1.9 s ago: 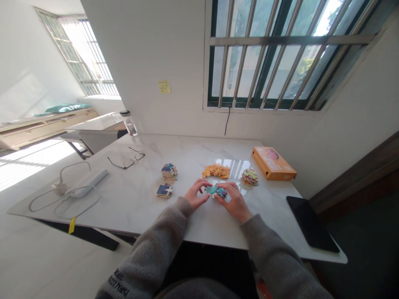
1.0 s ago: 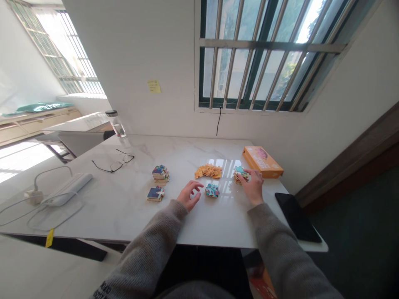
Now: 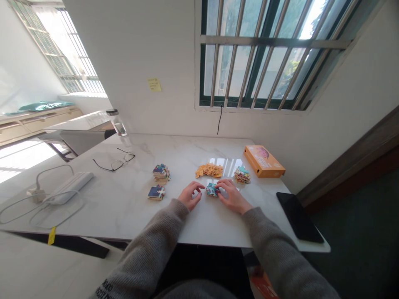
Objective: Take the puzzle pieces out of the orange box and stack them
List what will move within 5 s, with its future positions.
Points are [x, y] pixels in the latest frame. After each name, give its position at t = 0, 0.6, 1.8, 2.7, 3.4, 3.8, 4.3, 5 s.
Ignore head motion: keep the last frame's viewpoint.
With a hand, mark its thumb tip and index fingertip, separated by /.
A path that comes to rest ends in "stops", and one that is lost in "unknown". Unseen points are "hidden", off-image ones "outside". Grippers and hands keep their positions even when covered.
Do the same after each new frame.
teal and blue patterned puzzle piece: [212, 188] [211, 189] [212, 188] [161, 166] stops
left hand: [200, 194]/[205, 189] [205, 197]/[207, 190] [205, 200]/[209, 192] [155, 171]/[157, 166] [155, 172]/[157, 166] [189, 182]/[194, 179] [207, 194]/[212, 187] [209, 195]/[208, 189]
right hand: [219, 193]/[215, 189] [215, 197]/[213, 187] [217, 187]/[215, 180] [220, 188]/[218, 178] [220, 188]/[216, 185] [214, 193]/[213, 188] [215, 193]/[214, 189] [217, 190]/[215, 182]

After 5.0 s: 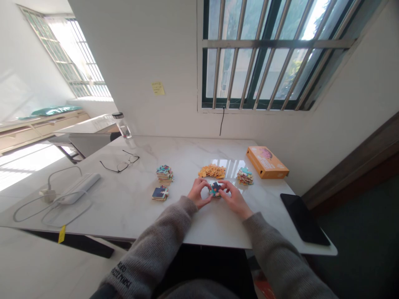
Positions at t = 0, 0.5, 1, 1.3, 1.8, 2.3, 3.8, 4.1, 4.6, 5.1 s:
blue multicolored puzzle piece: [216, 187] [216, 188] [214, 188] [234, 174] [244, 172] stops
green and orange puzzle piece: hidden hidden hidden [216, 190] [216, 190] [216, 190] [216, 190] [201, 186] [163, 169] [163, 169]
left hand: [212, 195]/[211, 190] [214, 199]/[215, 193] [213, 196]/[211, 182] [209, 193]/[211, 184] [209, 192]/[212, 189] [211, 196]/[214, 190] [208, 197]/[212, 192] [195, 190]/[198, 185] [159, 172]/[160, 168] [158, 174]/[159, 171]
right hand: [220, 191]/[218, 183] [220, 190]/[218, 183] [217, 194]/[216, 187] [234, 178]/[234, 175] [246, 172]/[247, 171] [236, 178]/[233, 174] [222, 184]/[219, 178] [223, 184]/[220, 178] [222, 185]/[219, 180] [222, 186]/[218, 181]

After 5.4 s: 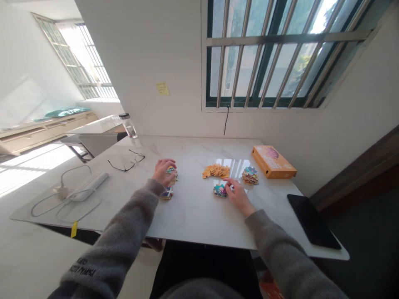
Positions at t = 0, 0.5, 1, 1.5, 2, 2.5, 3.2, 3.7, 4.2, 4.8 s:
teal and magenta puzzle piece: [220, 189] [220, 189] [219, 185] [220, 188] [218, 189] [182, 170] [166, 167] stops
left hand: [174, 172]/[176, 170] [218, 197]/[216, 190] [217, 193]/[215, 189] [216, 196]/[218, 189] [213, 194]/[213, 191] [181, 174]/[181, 170] [163, 172]/[163, 168] [171, 169]/[173, 167] [215, 196]/[219, 187] [214, 194]/[216, 188]
right hand: [227, 186]/[222, 181] [226, 186]/[222, 182] [224, 185]/[221, 181] [226, 185]/[222, 184] [228, 184]/[224, 181] [227, 185]/[222, 182] [228, 185]/[224, 182] [222, 190]/[220, 185] [221, 195]/[219, 186] [222, 190]/[222, 180]

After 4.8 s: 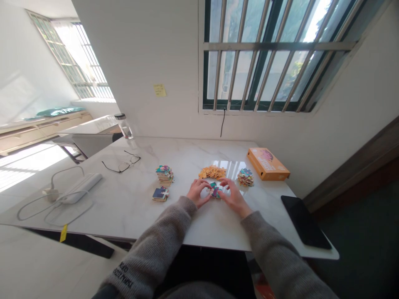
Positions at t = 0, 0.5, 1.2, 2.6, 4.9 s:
teal, white and purple puzzle piece: [214, 188] [215, 191] [215, 190] [161, 168] [165, 170]
left hand: [210, 195]/[212, 190] [212, 198]/[216, 189] [213, 200]/[217, 191] [157, 170]/[159, 167] [156, 160]/[164, 165]
right hand: [218, 192]/[218, 181] [220, 188]/[218, 179] [218, 189]/[219, 187] [221, 189]/[218, 183] [170, 166]/[170, 164]

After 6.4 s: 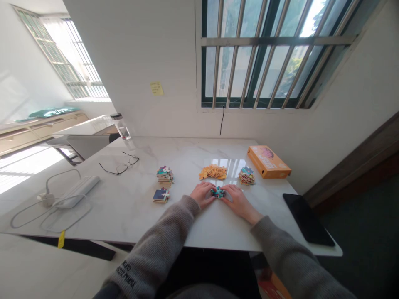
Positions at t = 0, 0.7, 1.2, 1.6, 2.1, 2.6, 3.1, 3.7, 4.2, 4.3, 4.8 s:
turquoise patterned puzzle piece: [218, 191] [218, 191] [217, 187] [216, 188] [236, 175] [246, 172] stops
left hand: [215, 198]/[216, 193] [213, 198]/[215, 193] [210, 192]/[215, 187] [212, 195]/[214, 190] [211, 195]/[214, 184] [211, 195]/[214, 189] [214, 197]/[216, 190] [210, 194]/[212, 189] [212, 191]/[212, 185] [211, 189]/[211, 185] [211, 187]/[210, 184]
right hand: [222, 197]/[220, 191] [224, 188]/[221, 181] [222, 189]/[219, 180] [220, 194]/[219, 182] [237, 181]/[238, 175] [249, 175]/[249, 172] [240, 180]/[238, 175] [218, 194]/[217, 186] [217, 193]/[218, 187] [217, 193]/[218, 187] [220, 194]/[217, 188]

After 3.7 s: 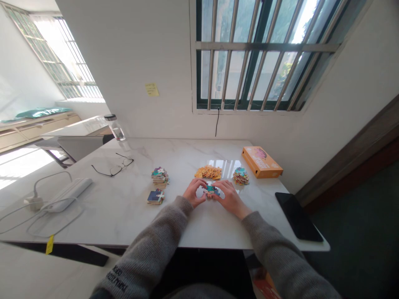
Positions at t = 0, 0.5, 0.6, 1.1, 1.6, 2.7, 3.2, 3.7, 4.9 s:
teal and white puzzle piece: [211, 189] [212, 187] [211, 187] [210, 189] [237, 172] [240, 172] [240, 172] [240, 172] hidden
dark blue and orange puzzle piece: hidden hidden hidden hidden [213, 192] [213, 192] [212, 188] [214, 189] [237, 173]
right hand: [212, 194]/[211, 186] [211, 193]/[212, 187] [211, 193]/[212, 187] [215, 194]/[211, 188] [234, 177]/[235, 173] [220, 187]/[215, 184] [215, 192]/[213, 185] [212, 193]/[213, 185] [239, 176]/[240, 172]

